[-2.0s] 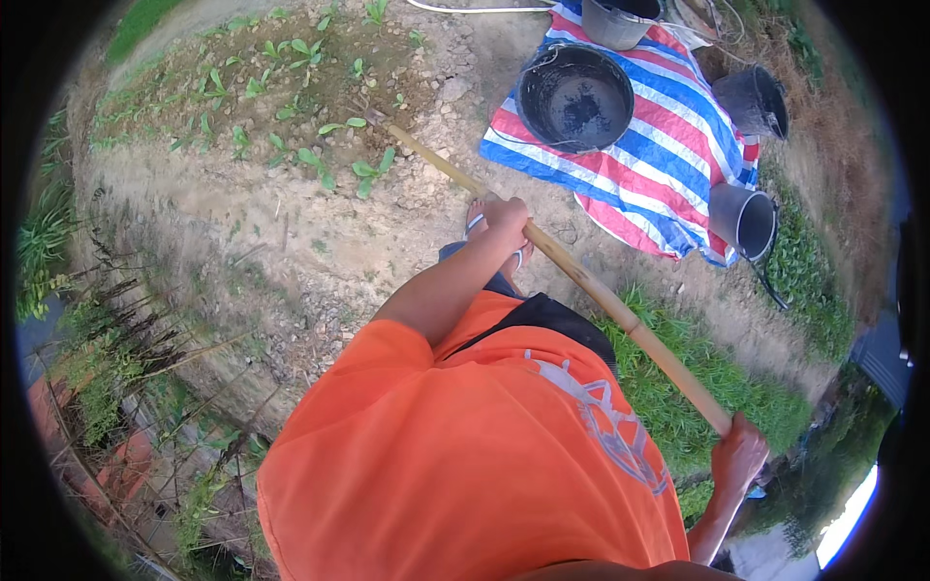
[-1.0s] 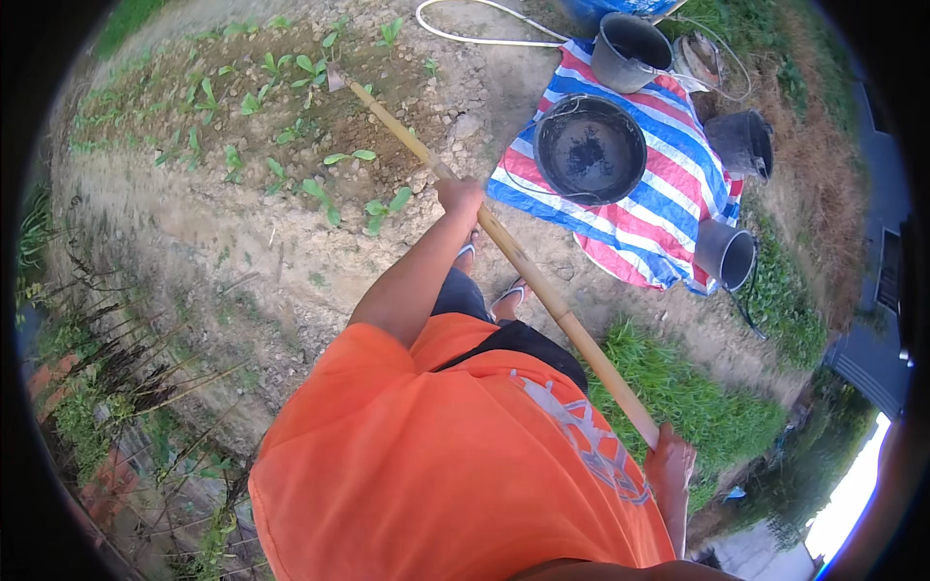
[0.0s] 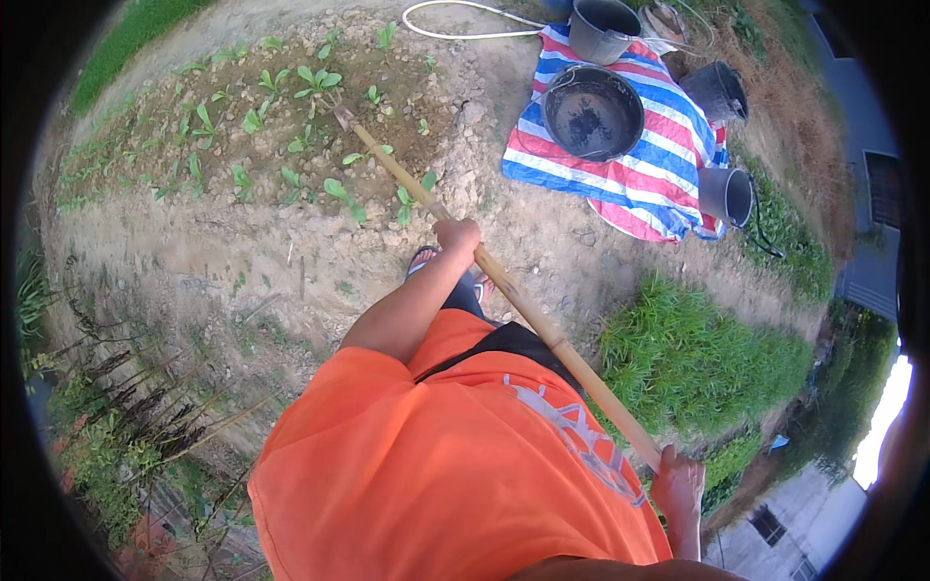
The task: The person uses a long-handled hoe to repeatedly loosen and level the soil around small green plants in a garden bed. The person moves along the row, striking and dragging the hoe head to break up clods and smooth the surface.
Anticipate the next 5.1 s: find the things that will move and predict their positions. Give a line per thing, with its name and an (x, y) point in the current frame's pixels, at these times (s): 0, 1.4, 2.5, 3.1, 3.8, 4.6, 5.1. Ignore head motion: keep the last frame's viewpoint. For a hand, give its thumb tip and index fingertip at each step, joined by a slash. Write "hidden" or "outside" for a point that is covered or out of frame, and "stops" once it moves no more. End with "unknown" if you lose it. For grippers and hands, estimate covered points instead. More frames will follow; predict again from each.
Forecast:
long bamboo-handled hoe: (494, 272) (447, 327) (397, 222) (392, 252) (373, 209) (379, 210) (390, 217)
left hand: (466, 222)/(458, 225) (448, 289)/(444, 287) (401, 172)/(387, 168) (395, 201)/(379, 198) (369, 161)/(361, 163) (372, 163)/(369, 167) (385, 175)/(380, 176)
right hand: (660, 468)/(664, 464) (550, 560)/(557, 555) (464, 419)/(469, 416) (475, 460)/(484, 453) (477, 396)/(483, 395) (479, 383)/(485, 380) (501, 397)/(510, 394)

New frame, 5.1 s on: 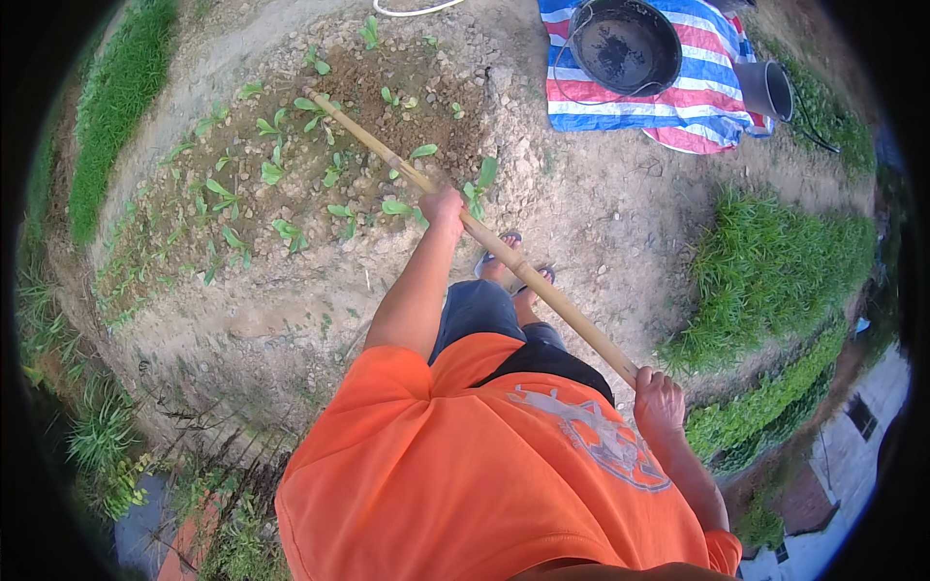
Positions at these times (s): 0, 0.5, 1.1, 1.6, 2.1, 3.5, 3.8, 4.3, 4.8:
long bamboo-handled hoe: (480, 232) (487, 191) (454, 196) (435, 191) (456, 216) (597, 261) (598, 239) (577, 229) (604, 250)
left hand: (449, 184)/(443, 185) (461, 143)/(446, 149) (418, 158)/(416, 161) (400, 144)/(389, 150) (428, 171)/(408, 176) (557, 207)/(549, 209) (555, 187)/(546, 189) (539, 177)/(532, 182) (572, 201)/(562, 205)
right hand: (642, 379)/(649, 375) (643, 389)/(649, 384) (628, 334)/(632, 330) (611, 341)/(615, 328) (618, 362)/(622, 346) (717, 386)/(722, 385) (718, 368)/(722, 367) (702, 369)/(706, 368) (728, 406)/(732, 403)

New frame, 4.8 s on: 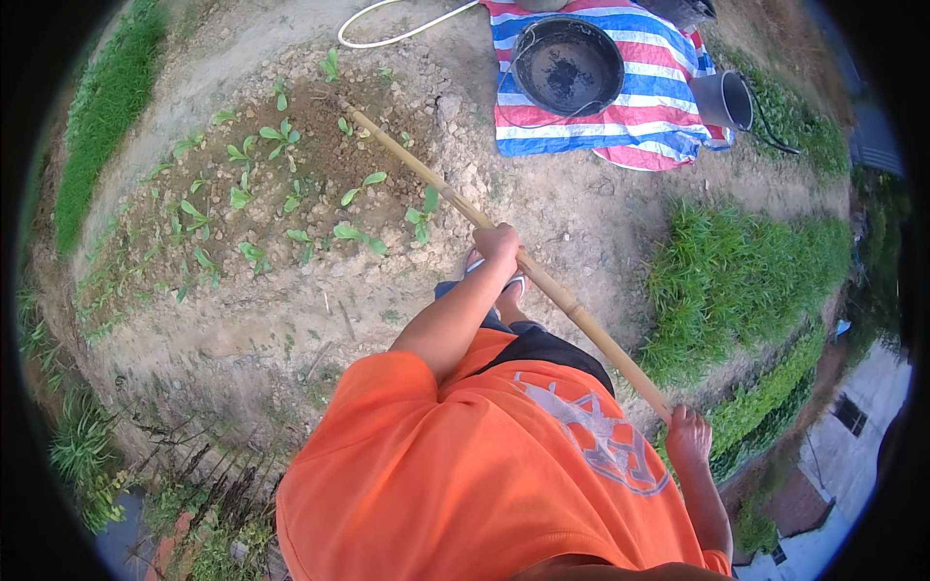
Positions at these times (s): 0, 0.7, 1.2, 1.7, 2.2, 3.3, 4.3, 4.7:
long bamboo-handled hoe: (530, 267) (525, 286) (521, 307) (526, 317) (539, 297) (544, 324) (532, 299) (528, 296)
left hand: (502, 222)/(494, 227) (502, 238)/(482, 238) (507, 256)/(492, 255) (507, 274)/(493, 274) (525, 246)/(506, 245) (532, 274)/(518, 272) (511, 254)/(501, 256) (507, 249)/(498, 252)
right hand: (674, 418)/(679, 415) (634, 440)/(640, 433) (624, 463)/(630, 456) (626, 468)/(632, 463) (611, 457)/(617, 452) (609, 465)/(615, 460) (628, 441)/(632, 440) (632, 440)/(636, 438)

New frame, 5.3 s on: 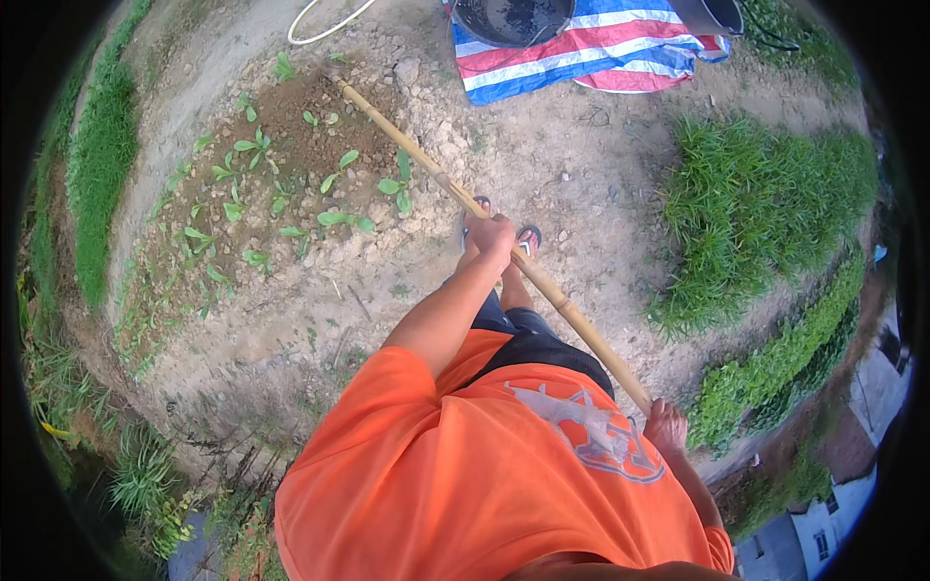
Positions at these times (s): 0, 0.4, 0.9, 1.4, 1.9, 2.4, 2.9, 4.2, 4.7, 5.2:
long bamboo-handled hoe: (523, 263) (522, 267) (506, 259) (517, 263) (519, 237) (569, 252) (586, 233) (504, 184) (541, 121) (552, 100)
left hand: (497, 212)/(485, 214) (493, 214)/(481, 215) (484, 212)/(469, 217) (493, 219)/(485, 221) (501, 193)/(493, 200) (540, 205)/(526, 212) (553, 184)/(537, 194) (465, 156)/(466, 158) (488, 110)/(490, 112) (502, 90)/(502, 92)
right hand: (653, 412)/(658, 409) (646, 415)/(651, 412) (629, 406)/(633, 403) (658, 407)/(661, 406) (667, 383)/(670, 381) (710, 396)/(715, 392) (732, 397)/(738, 388) (788, 294)/(790, 292) (817, 193)/(820, 191) (833, 156)/(836, 157)

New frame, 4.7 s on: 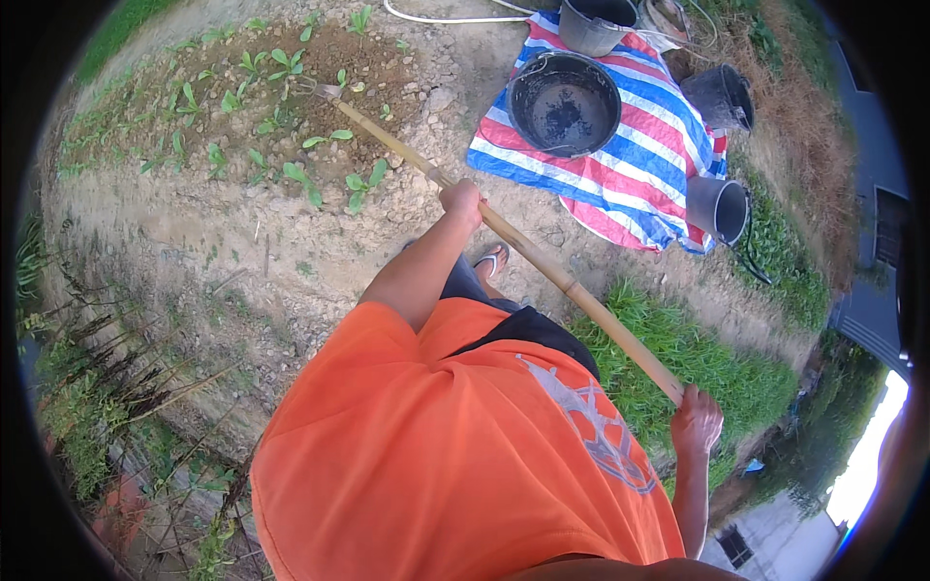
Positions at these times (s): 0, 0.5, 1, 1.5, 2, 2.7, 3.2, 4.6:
long bamboo-handled hoe: (500, 227) (521, 217) (583, 202) (469, 157) (457, 167) (499, 216) (493, 202) (454, 182)
left hand: (471, 186)/(471, 188) (493, 179)/(492, 180) (558, 176)/(553, 176) (444, 121)/(430, 127) (434, 136)/(417, 138) (482, 183)/(457, 183) (464, 160)/(442, 163) (423, 145)/(401, 155)
right hand: (691, 404)/(694, 405) (726, 384)/(728, 387) (790, 382)/(792, 382) (655, 354)/(660, 345) (636, 361)/(646, 349) (679, 407)/(681, 395) (656, 391)/(657, 380) (693, 345)/(694, 335)

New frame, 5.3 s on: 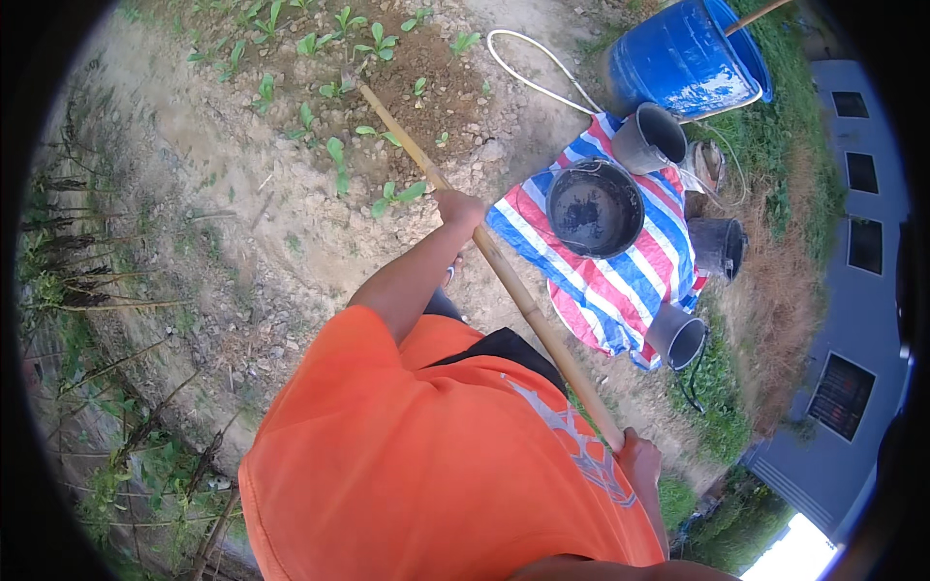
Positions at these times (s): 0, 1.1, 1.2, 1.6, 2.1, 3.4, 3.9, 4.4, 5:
long bamboo-handled hoe: (491, 253) (439, 303) (442, 326) (431, 337) (459, 354) (481, 373) (486, 380) (481, 374) (447, 343)
left hand: (474, 198)/(448, 195) (432, 238)/(417, 237) (433, 271)/(418, 270) (424, 280)/(410, 279) (450, 301)/(434, 299) (472, 320)/(452, 314) (478, 327)/(459, 321) (470, 316)/(452, 311) (437, 283)/(430, 284)
right hand: (619, 445)/(623, 440) (552, 541)/(555, 539) (572, 556)/(575, 555) (566, 568)/(567, 567) (594, 567)/(596, 567) (587, 559)/(588, 559) (596, 566)/(597, 565) (592, 560)/(593, 560) (571, 539)/(572, 538)

